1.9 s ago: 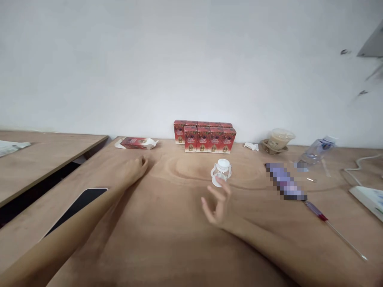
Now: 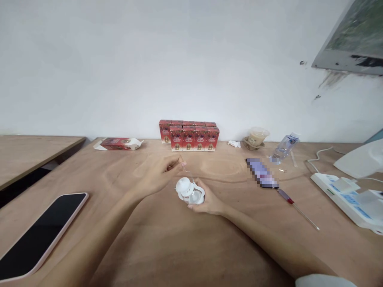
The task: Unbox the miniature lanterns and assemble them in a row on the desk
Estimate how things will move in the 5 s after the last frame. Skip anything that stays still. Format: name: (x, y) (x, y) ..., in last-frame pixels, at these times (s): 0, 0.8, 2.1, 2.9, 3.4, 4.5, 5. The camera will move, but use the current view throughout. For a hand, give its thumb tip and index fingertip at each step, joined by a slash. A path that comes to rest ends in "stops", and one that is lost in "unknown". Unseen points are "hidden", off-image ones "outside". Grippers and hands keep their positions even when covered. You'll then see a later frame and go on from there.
white miniature lantern: (190, 191) (191, 199) (198, 177) (202, 171) (199, 172) (185, 161) (179, 165)
thin wire lantern handle: (186, 170) (183, 188) (177, 177) (170, 177) (167, 177) hidden hidden
left hand: (186, 161)/(177, 173) (193, 175)/(181, 186) (185, 164)/(177, 173) (181, 181)/(180, 182) (197, 185)/(194, 183) (175, 181)/(172, 183) (175, 169)/(175, 168)
right hand: (187, 210)/(189, 190) (193, 218)/(185, 201) (190, 187)/(192, 177) (205, 171)/(201, 171) (204, 172)/(204, 170) (188, 155)/(194, 153) (183, 158)/(183, 155)

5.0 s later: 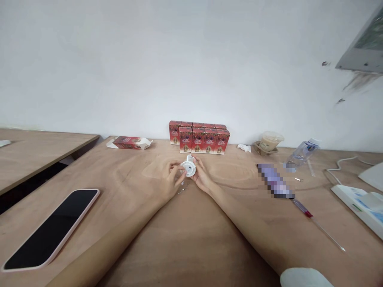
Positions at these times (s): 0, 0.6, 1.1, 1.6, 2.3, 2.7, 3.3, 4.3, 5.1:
small white battery cover: hidden hidden hidden (188, 167) (184, 181) (183, 181) hidden hidden hidden
left hand: (184, 170)/(184, 169) (190, 167)/(189, 164) (190, 167)/(188, 165) (187, 165)/(188, 166) (182, 176)/(181, 179) (184, 191)/(181, 180) (186, 171)/(184, 172) (186, 170)/(185, 171) (187, 170)/(187, 170)

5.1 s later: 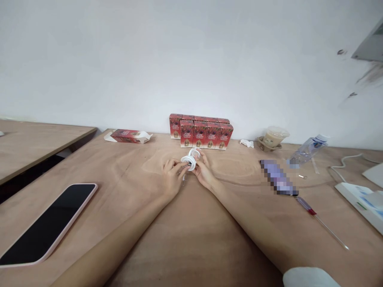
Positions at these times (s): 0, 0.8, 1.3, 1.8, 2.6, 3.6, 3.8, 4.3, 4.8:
white miniature lantern: (191, 160) (190, 160) (188, 162) (185, 163) (186, 155) (177, 156) stops
red lantern box: (175, 126) (175, 126) (175, 126) (175, 126) (175, 126) (174, 129) (168, 129) (188, 142) (186, 175)
left hand: (187, 165)/(188, 165) (185, 164)/(185, 165) (180, 175)/(179, 176) (183, 173)/(181, 174) (185, 180)/(186, 179) (184, 180)/(186, 177) (182, 179)/(184, 177) (180, 177)/(165, 158) (181, 185)/(178, 164)
right hand: (195, 156)/(197, 151) (195, 155)/(197, 151) (192, 158)/(195, 152) (188, 161)/(192, 153) (186, 160)/(182, 151) (172, 125)/(174, 117) (165, 129)/(163, 116) (207, 140)/(208, 130) (204, 174)/(200, 162)

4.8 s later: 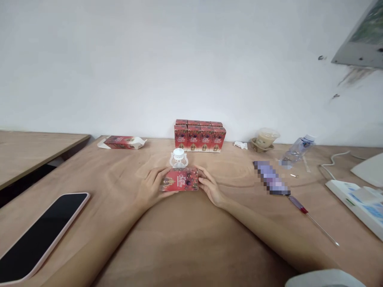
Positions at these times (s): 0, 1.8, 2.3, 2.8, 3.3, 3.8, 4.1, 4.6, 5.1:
white miniature lantern: (178, 159) (178, 159) (178, 159) (178, 159) (178, 159) (163, 156) (164, 156) (165, 155) (167, 154)
red lantern box: (180, 180) hidden hidden hidden (143, 160) (144, 159) (144, 160) (145, 161) (175, 176)
right hand: (198, 179)/(193, 167) (170, 184)/(163, 181) (173, 181)/(171, 176) (172, 180)/(173, 179) (178, 181)/(178, 183) (171, 172)/(171, 173) (170, 175)/(168, 171) (166, 169)/(166, 164) (194, 173)/(192, 166)

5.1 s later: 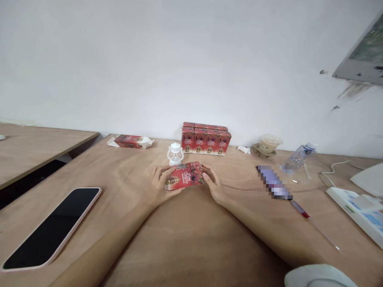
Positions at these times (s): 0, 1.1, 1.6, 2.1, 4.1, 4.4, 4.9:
red lantern box: (184, 175) (185, 176) (184, 176) (186, 176) (190, 175) (185, 167) (154, 154)
left hand: (182, 185)/(175, 169) (182, 185)/(178, 169) (182, 184)/(178, 168) (182, 184)/(177, 169) (180, 184)/(179, 175) (176, 178)/(173, 169) (160, 168)/(142, 156)
right hand: (203, 173)/(200, 166) (203, 176)/(201, 168) (203, 176)/(200, 167) (207, 177)/(204, 164) (202, 177)/(201, 181) (208, 165)/(208, 170) (227, 120)/(224, 126)

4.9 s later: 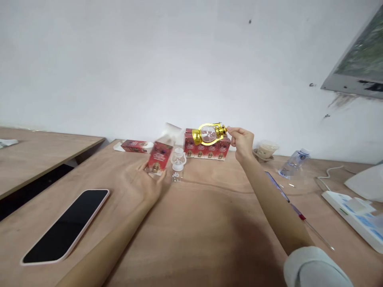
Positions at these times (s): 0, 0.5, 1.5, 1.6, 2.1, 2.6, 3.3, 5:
red lantern box: (159, 158) (146, 154) (143, 159) (143, 160) (144, 165) (150, 163) (148, 154) (125, 161)
gold miniature lantern: (208, 134) (196, 160) stops
left hand: (164, 171)/(149, 160) (150, 169)/(152, 166) (155, 165)/(158, 165) (156, 166)/(158, 166) (152, 162)/(163, 161) (147, 161)/(161, 162) (160, 165)/(161, 161) (134, 156)/(111, 157)
right hand: (226, 127)/(224, 133) (198, 149)/(198, 151) (161, 166)/(166, 164) (161, 167)/(167, 165) (158, 170)/(166, 164) (158, 175)/(166, 172) (170, 165)/(175, 168) (201, 162)/(207, 149)

